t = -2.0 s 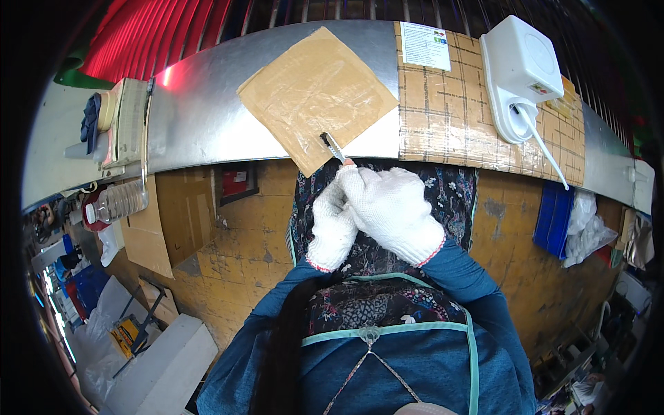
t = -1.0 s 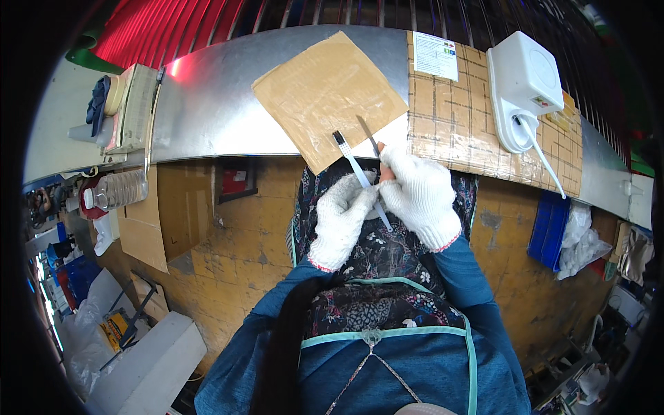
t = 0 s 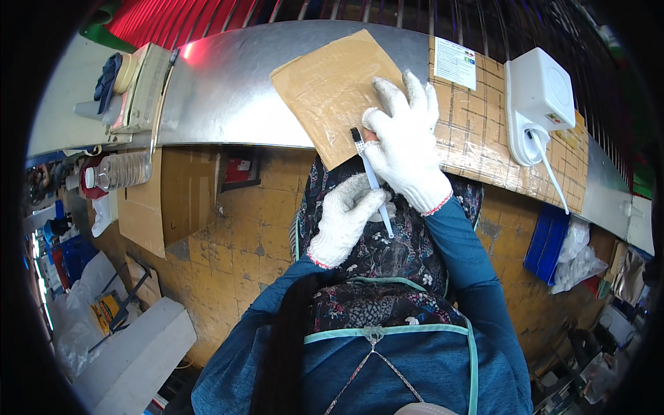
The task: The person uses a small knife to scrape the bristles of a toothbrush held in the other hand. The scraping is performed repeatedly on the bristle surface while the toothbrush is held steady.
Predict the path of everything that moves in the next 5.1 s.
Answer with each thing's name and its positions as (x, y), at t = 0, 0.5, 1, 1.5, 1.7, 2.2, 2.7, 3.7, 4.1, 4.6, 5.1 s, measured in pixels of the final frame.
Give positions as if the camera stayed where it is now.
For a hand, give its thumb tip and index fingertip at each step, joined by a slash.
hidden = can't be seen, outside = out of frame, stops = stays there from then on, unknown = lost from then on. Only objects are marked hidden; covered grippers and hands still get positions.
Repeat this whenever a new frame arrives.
toothbrush with black bristles: (372, 182) (375, 179) (371, 180) (310, 159) (314, 159) (314, 157) (308, 152) (302, 128) (307, 149) (307, 159) (305, 160)
small flat metal knife: (396, 118) (398, 122) (400, 124) (401, 125) (389, 130) (377, 154) (398, 134) (396, 138) (394, 139) (375, 154) (370, 157)
left hand: (381, 193)/(380, 181) (383, 191)/(383, 178) (375, 194)/(379, 183) (304, 171)/(305, 163) (306, 164)/(316, 167) (307, 157)/(316, 170) (307, 164)/(304, 153) (292, 124)/(300, 142) (297, 150)/(308, 165) (298, 162)/(309, 174) (297, 162)/(309, 173)
right hand: (370, 137)/(371, 123) (406, 141)/(418, 132) (406, 140)/(418, 137) (409, 137)/(417, 133) (400, 145)/(407, 139) (386, 163)/(392, 153) (406, 150)/(410, 144) (405, 151)/(410, 143) (402, 154)/(408, 146) (382, 167)/(386, 158) (377, 171)/(382, 171)

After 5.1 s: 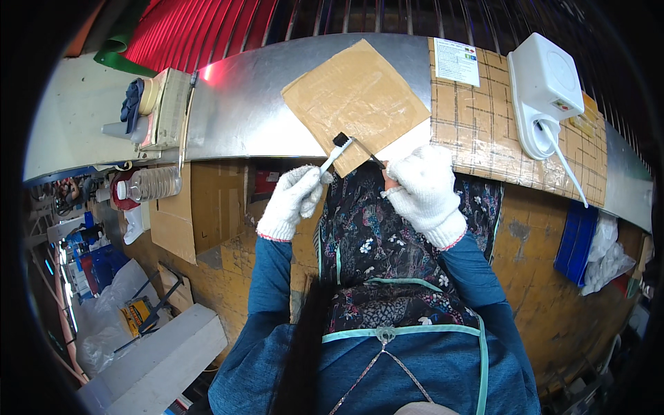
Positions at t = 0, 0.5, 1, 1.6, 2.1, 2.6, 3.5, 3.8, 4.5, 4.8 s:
small flat metal knife: (380, 163) (379, 164) (379, 163) (378, 162) (376, 162) (377, 162) (377, 162) (378, 163) (370, 163) (366, 161)
right hand: (388, 176)/(392, 175) (387, 177)/(388, 173) (387, 176)/(387, 173) (388, 175)/(388, 172) (385, 174)/(386, 173) (385, 176)/(386, 174) (385, 177)/(387, 174) (386, 178)/(386, 173) (378, 181)/(380, 178) (372, 178)/(372, 172)

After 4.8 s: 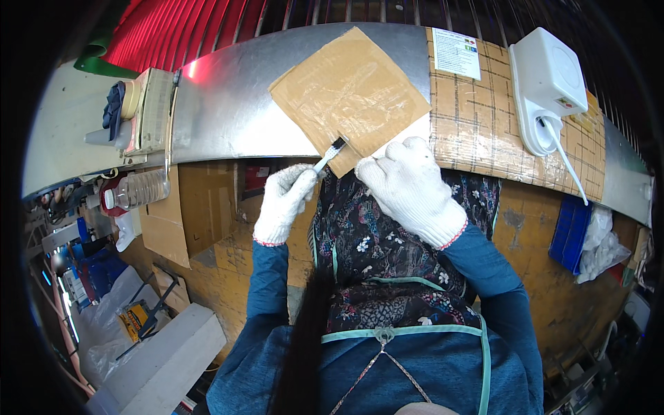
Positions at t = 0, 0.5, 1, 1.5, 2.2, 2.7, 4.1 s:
toothbrush with black bristles: (317, 168) (321, 168) (322, 166) (347, 183) (382, 183) (352, 168) (352, 168)
small flat metal knife: (361, 159) (364, 157) (385, 148) (406, 114) (406, 114) (406, 112) (392, 161)
left hand: (313, 173)/(319, 174) (315, 172)/(324, 178) (316, 171)/(328, 180) (338, 193)/(340, 192) (374, 188)/(378, 202) (345, 172)/(357, 185) (350, 169)/(358, 183)
right hand: (368, 177)/(368, 170) (378, 179)/(372, 167) (392, 159)/(397, 154) (398, 175)/(399, 136) (489, 136)/(482, 134) (418, 125)/(430, 120) (403, 171)/(403, 165)

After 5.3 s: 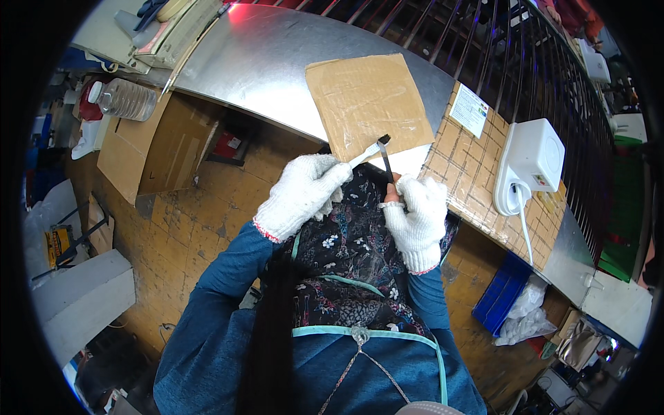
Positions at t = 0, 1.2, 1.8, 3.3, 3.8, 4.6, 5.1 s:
toothbrush with black bristles: (351, 165) (352, 166) (351, 165) (338, 161) (355, 183) (369, 170) (376, 179)
small flat metal knife: (389, 172) (388, 170) (389, 172) (431, 152) (438, 150) stops
left hand: (348, 170)/(346, 175) (350, 172)/(343, 176) (348, 171)/(340, 174) (330, 157)/(334, 177) (344, 175)/(338, 197) (355, 185)/(355, 170) (360, 191)/(368, 174)
right hand: (390, 187)/(392, 180) (386, 182)/(390, 176) (389, 181)/(395, 179) (428, 165)/(434, 160) (389, 165)/(392, 163) (422, 173)/(409, 160) (420, 174)/(411, 172)

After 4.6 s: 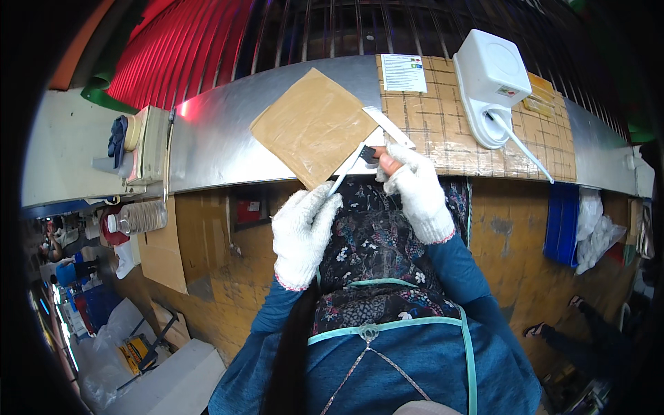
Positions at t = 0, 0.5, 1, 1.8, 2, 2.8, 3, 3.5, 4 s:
toothbrush with black bristles: (337, 183) (347, 186) (336, 181) (289, 174) (285, 180) (292, 196) (289, 192) stops
small flat metal knife: (392, 129) (392, 129) (392, 129) (392, 124) (390, 125) (378, 129) (375, 130) (369, 139) (342, 163)
left hand: (333, 201)/(327, 188) (342, 203)/(338, 186) (336, 198)/(328, 185) (284, 183)/(294, 186) (277, 185)/(294, 192) (281, 196)/(297, 211) (281, 194)/(296, 205) (284, 190)/(295, 200) (288, 193)/(296, 199)
right hand: (382, 158)/(370, 153) (381, 161)/(377, 162) (406, 148)/(400, 153) (401, 136)/(414, 126) (398, 136)/(412, 128) (352, 136)/(352, 127) (390, 137)/(398, 122) (380, 150)/(387, 142) (352, 171)/(352, 162)

